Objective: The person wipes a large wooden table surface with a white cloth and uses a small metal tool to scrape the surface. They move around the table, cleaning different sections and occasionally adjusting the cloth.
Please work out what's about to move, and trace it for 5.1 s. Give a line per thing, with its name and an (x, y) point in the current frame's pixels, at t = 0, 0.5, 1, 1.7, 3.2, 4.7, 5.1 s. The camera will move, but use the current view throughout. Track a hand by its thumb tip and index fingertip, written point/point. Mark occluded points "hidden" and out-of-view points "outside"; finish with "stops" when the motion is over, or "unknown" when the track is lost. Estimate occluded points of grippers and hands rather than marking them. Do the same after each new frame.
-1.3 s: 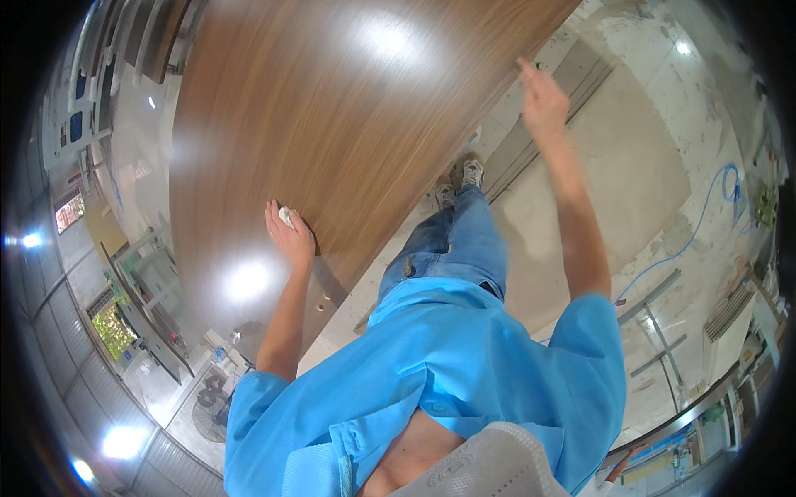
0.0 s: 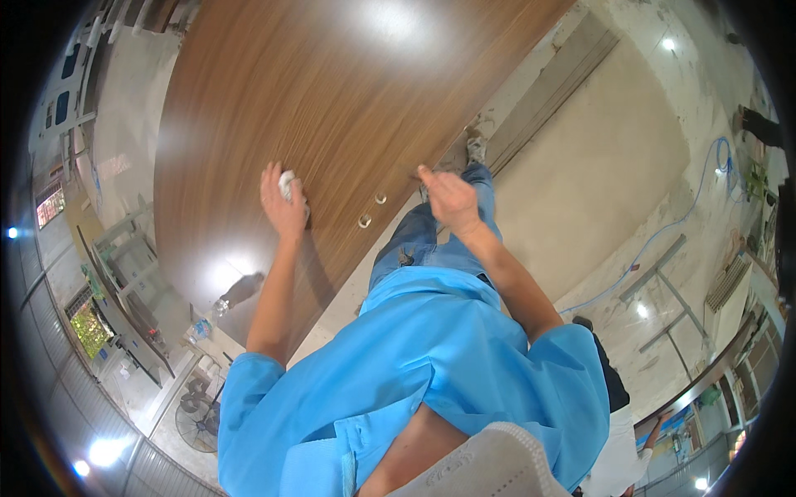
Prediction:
white cloth: (289, 185) (264, 219) (266, 220) (278, 231) (260, 336) stops
small flat metal scraper: (413, 174) (499, 65) (484, 102) (382, 219) (312, 313) (360, 265) (325, 277)
plastic water bottle: (206, 322) (206, 322) (206, 322) (206, 322) (206, 322) (291, 334) (236, 319)
left hand: (293, 182)/(277, 164) (269, 214)/(253, 202) (271, 214)/(254, 202) (290, 210)/(272, 195) (268, 320)/(257, 310) (299, 303)/(293, 278) (252, 293)/(239, 275)
right hand: (433, 189)/(419, 171) (511, 83)/(501, 66) (491, 114)/(483, 102) (398, 228)/(386, 216) (326, 318)/(314, 312) (365, 278)/(365, 268) (345, 287)/(334, 277)

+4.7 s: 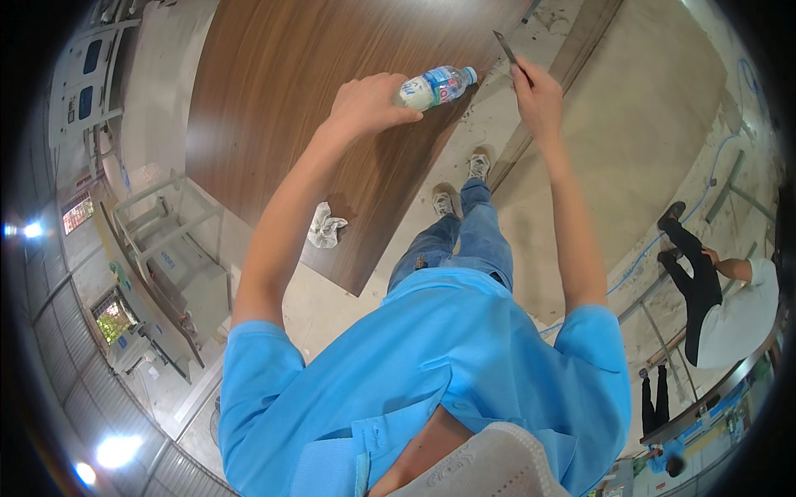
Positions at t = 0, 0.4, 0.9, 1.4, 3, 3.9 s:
small flat metal scraper: (509, 52) (448, 98) (480, 63) (507, 39) (460, 118) (447, 116)
plastic water bottle: (434, 88) (309, 112) (257, 156) stops
left hand: (417, 117)/(405, 89) (328, 133)/(310, 114) (296, 155)/(273, 148) (307, 162)/(273, 156) (444, 110)/(452, 105) (331, 226)/(315, 206)
right hand: (517, 71)/(514, 60) (478, 110)/(462, 95) (495, 77)/(483, 56) (517, 57)/(516, 44) (481, 128)/(477, 121) (472, 132)/(453, 111)

